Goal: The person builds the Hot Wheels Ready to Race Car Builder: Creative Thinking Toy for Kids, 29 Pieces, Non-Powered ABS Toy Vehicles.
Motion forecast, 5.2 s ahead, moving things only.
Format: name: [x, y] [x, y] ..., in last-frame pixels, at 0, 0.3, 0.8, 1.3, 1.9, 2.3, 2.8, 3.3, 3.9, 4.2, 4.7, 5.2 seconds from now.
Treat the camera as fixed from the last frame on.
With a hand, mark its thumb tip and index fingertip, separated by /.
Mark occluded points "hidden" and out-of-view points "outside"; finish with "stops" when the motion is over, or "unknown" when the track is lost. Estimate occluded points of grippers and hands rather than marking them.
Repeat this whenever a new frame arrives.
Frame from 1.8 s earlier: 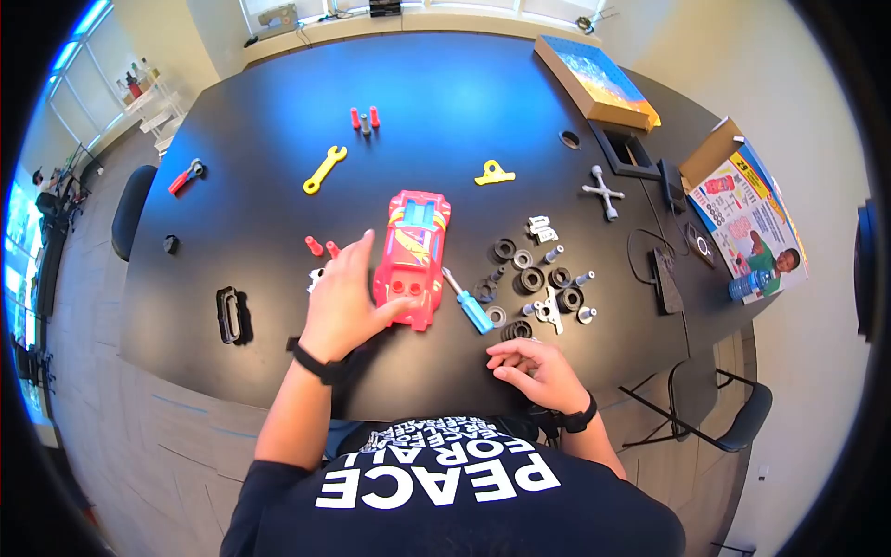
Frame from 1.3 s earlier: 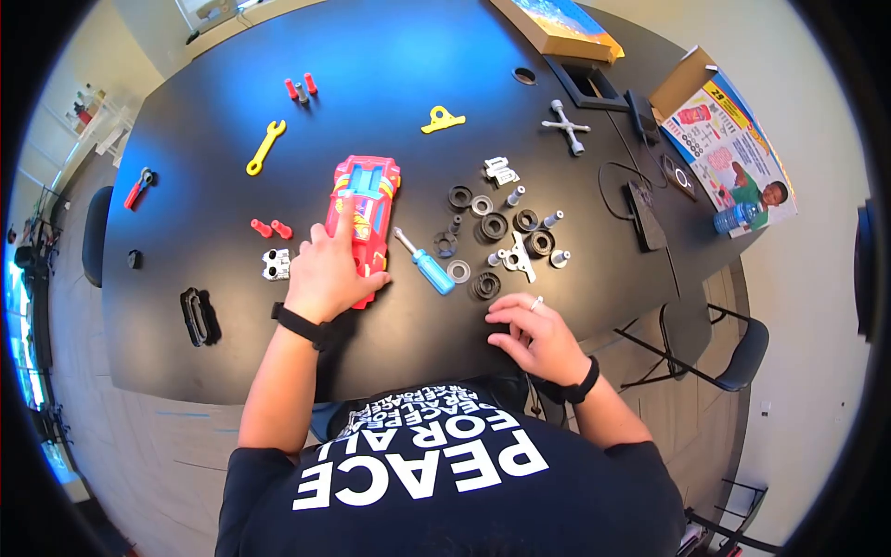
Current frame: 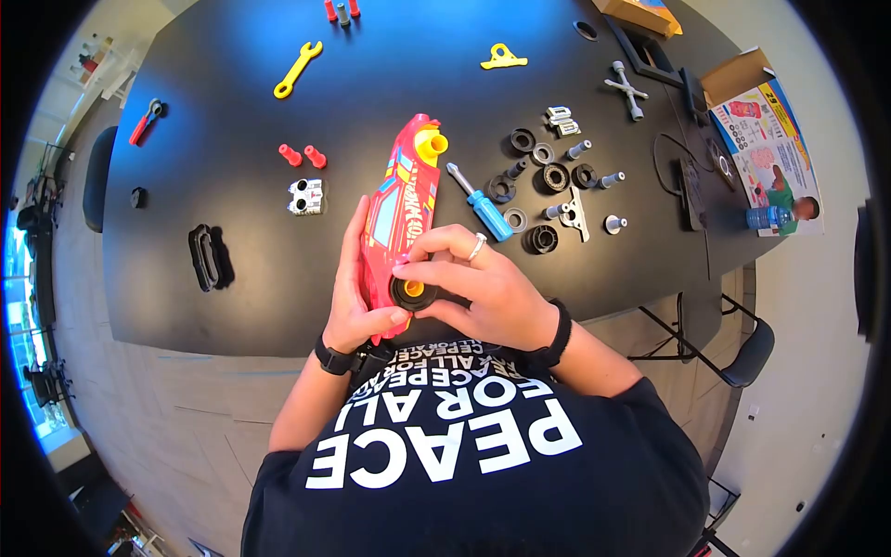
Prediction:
black toy wheel: [414, 290] [404, 285] [392, 282] [396, 282] [398, 282] [399, 284] [402, 284] [405, 283] [399, 286] hidden hidden hidden
black spoked wheel cover: [500, 189] [500, 189] [500, 189] [500, 189] [500, 189] [500, 189] [488, 202] [472, 220] [407, 285] [409, 285] [410, 287] [419, 290]
left hand: [407, 307]/[368, 192] [395, 304]/[366, 194] [382, 295]/[368, 204] [386, 296]/[369, 196] [385, 298]/[365, 196] [386, 297]/[368, 196] [388, 300]/[363, 195] [392, 298]/[367, 193] [389, 300]/[363, 191] [391, 301]/[364, 191] [395, 307]/[368, 191] [399, 328]/[373, 195]
right hand: [423, 310]/[403, 271] [443, 307]/[427, 263] [630, 221]/[636, 207] [553, 163]/[562, 148] [548, 149]/[553, 131] [566, 187]/[570, 174] [499, 195]/[489, 180] [473, 247]/[461, 188] [416, 308]/[386, 272] [416, 307]/[385, 274] [416, 315]/[388, 273] [401, 319]/[415, 270]

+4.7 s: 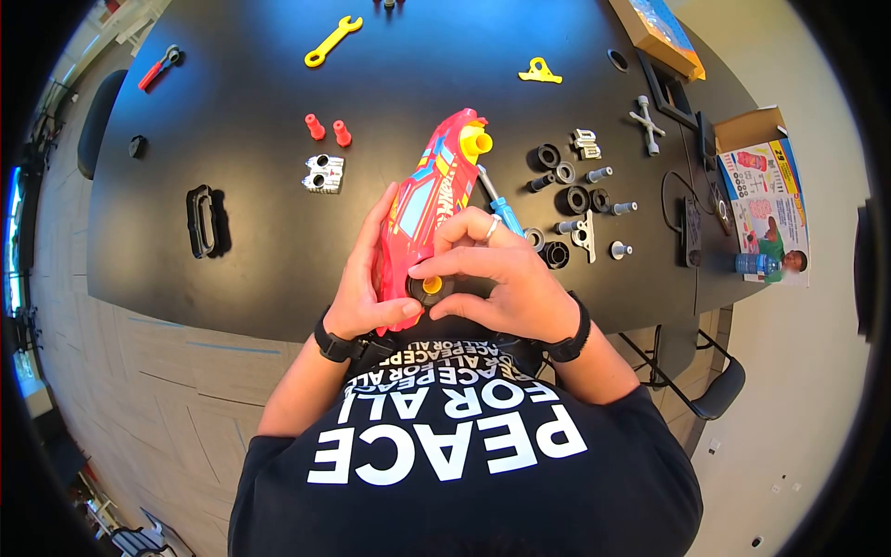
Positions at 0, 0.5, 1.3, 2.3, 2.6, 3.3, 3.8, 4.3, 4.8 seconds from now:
red toy car body: [430, 216] [441, 218] [451, 234] [443, 229] [446, 230] [443, 228] [438, 222] [440, 225] [434, 218]
black spoked wheel cover: [432, 284] [438, 288] [437, 312] [439, 305] [444, 306] [462, 302] [454, 303] [451, 302] [457, 296]
left hand: [422, 302]/[398, 179] [422, 324]/[404, 184] [402, 314]/[419, 202] [405, 309]/[409, 199] [411, 309]/[413, 197] [418, 310]/[406, 200] [415, 306]/[397, 197] [416, 312]/[402, 202] [440, 307]/[397, 197]
right hand: [437, 313]/[420, 267] [419, 315]/[445, 268] [429, 342]/[436, 297] [428, 323]/[448, 281] [440, 325]/[443, 288] [459, 326]/[462, 275] [442, 321]/[461, 278] [455, 316]/[449, 282] [446, 317]/[459, 273]

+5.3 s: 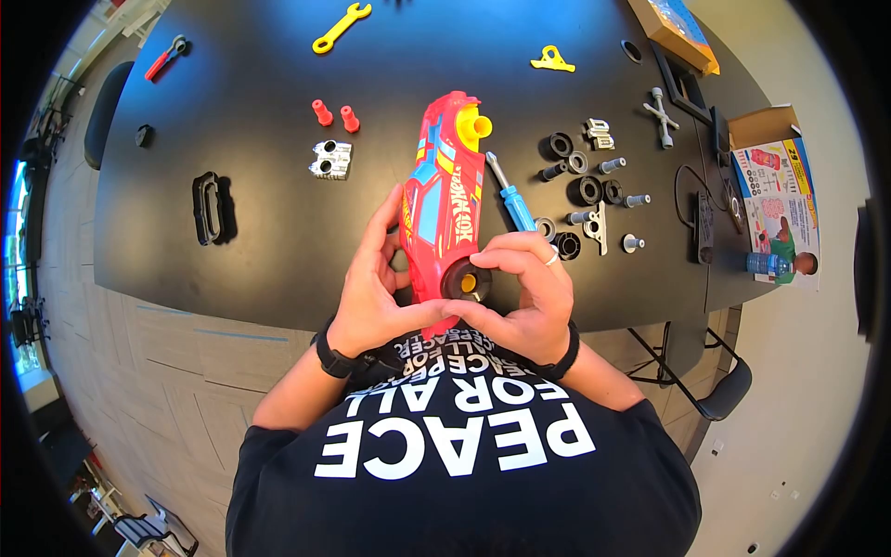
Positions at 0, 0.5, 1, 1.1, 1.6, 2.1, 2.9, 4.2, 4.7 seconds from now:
red toy car body: [444, 205] [448, 207] [429, 214] [403, 209] [385, 213] [390, 211] [389, 207] [360, 200] [366, 202]
black spoked wheel cover: [469, 283] [470, 285] [437, 284] [416, 278] [393, 275] [412, 278] [411, 274] [400, 260] [410, 261]
black toy screw: [553, 171] [553, 171] [553, 171] [553, 171] [553, 171] [514, 249] [413, 278] [407, 261] [418, 266]
blue-handled toy screwdriver: [511, 196] [511, 196] [511, 196] [511, 196] [511, 196] [511, 196] [511, 196] [509, 253] [499, 277]
left hand: [454, 303]/[400, 182] [455, 307]/[408, 184] [427, 295]/[393, 182] [402, 289]/[375, 185] [371, 289]/[360, 192] [396, 298]/[370, 181] [397, 292]/[364, 178] [387, 280]/[320, 177] [408, 280]/[317, 180]
right hand: [448, 301]/[478, 254] [454, 297]/[475, 258] [491, 282]/[501, 251] [549, 240]/[558, 228] [551, 203]/[550, 168] [505, 262]/[493, 231] [570, 243]/[575, 247] [574, 260]/[579, 230] [566, 289]/[558, 279]

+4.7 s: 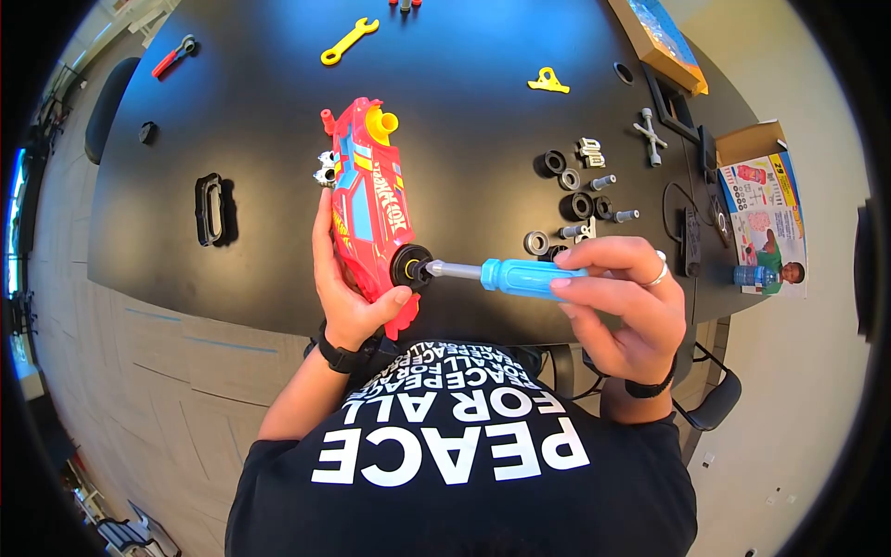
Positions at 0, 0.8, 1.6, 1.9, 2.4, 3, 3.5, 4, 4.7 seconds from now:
red toy car body: [372, 209] [384, 210] [393, 212] [394, 213] [394, 212] [393, 212] [391, 217] [373, 222] [410, 258]
black toy wheel: hidden hidden hidden hidden hidden hidden hidden [389, 300] [390, 336]
black spoked wheel cover: [412, 267] [434, 268] [442, 271] [443, 272] [442, 272] [442, 270] [418, 288] [380, 307] [381, 340]
black toy screw: [420, 272] [442, 271] [449, 273] [449, 274] [448, 273] [448, 273] [428, 294] [377, 314] hidden
blue-handled toy screwdriver: [504, 276] [512, 279] [514, 286] [509, 294] [508, 290] [505, 295] [613, 290] [598, 269] [603, 222]
left hand: [411, 285]/[324, 186] [434, 286]/[339, 193] [438, 286]/[348, 189] [439, 287]/[349, 190] [441, 286]/[350, 189] [439, 288]/[349, 191] [412, 302]/[348, 191] [374, 313]/[378, 208] [383, 280]/[399, 242]
right hand: [564, 290]/[558, 278] [510, 280]/[528, 242] [509, 297]/[533, 235] [506, 298]/[534, 231] [504, 303]/[526, 239] [498, 316]/[506, 271] [589, 276]/[603, 275] [572, 263]/[590, 246] [589, 223]/[597, 192]

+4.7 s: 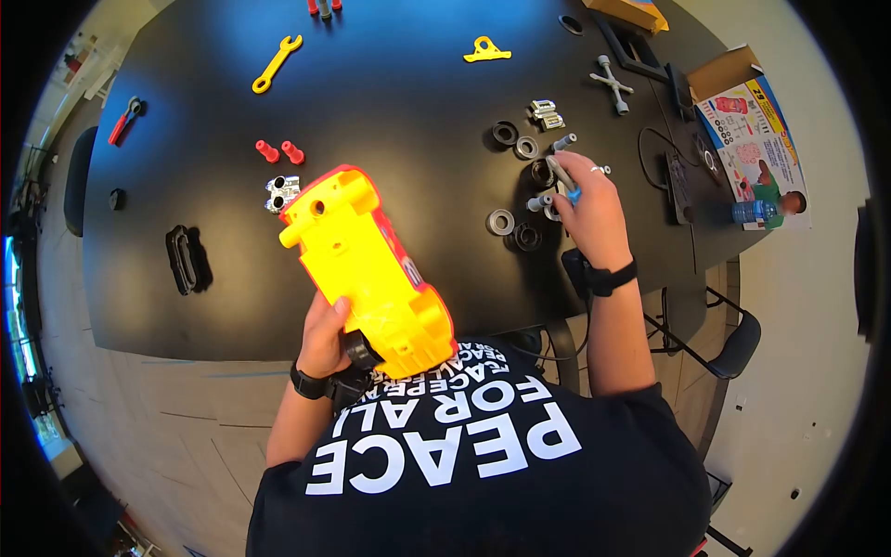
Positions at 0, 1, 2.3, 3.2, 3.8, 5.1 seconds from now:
red toy car body: [368, 267] [335, 303] [338, 285] [337, 283] [337, 282] hidden
blue-handled toy screwdriver: [569, 187] [468, 301] [576, 164] [512, 265] [498, 249] [467, 285]
black toy wheel: [540, 173] [418, 295] [410, 268] [411, 269] [412, 269] hidden
black spoked wheel cover: [567, 170] [567, 170] [567, 171] [448, 258] [443, 241] [424, 273]
left hand: [342, 296]/[357, 253] [375, 333]/[346, 245] [375, 303]/[335, 231] unknown
right hand: [554, 190]/[555, 156] [429, 325]/[406, 262] [565, 180]/[573, 155] [452, 276]/[445, 224] [442, 260]/[441, 220] [422, 302]/[415, 244]

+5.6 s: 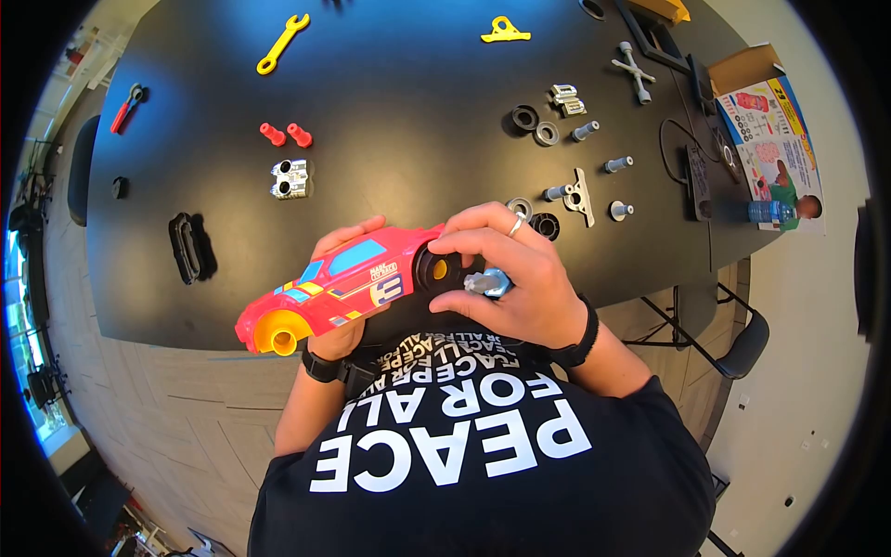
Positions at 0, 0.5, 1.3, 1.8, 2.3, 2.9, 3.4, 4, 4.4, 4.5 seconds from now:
blue-handled toy screwdriver: [489, 283] [491, 288] [473, 292] [462, 299] [622, 237] [673, 216] [478, 334] [574, 244] [584, 251] [559, 265]
black spoked wheel cover: [440, 269] [445, 271] [438, 266] [431, 257] [423, 260] [423, 265] [423, 262] [431, 264] stops
gray toy screw: [557, 192] [557, 192] [557, 192] [557, 192] [557, 192] [557, 192] [557, 192] [557, 192] [512, 230] [479, 266]
right hand: [444, 292]/[438, 246] [444, 298]/[440, 252] [435, 300]/[422, 250] [437, 294]/[419, 245] [595, 215]/[598, 201] [638, 183]/[640, 174] [458, 315]/[426, 265] [540, 238]/[557, 190] [533, 251]/[510, 224] [509, 276]/[476, 255]

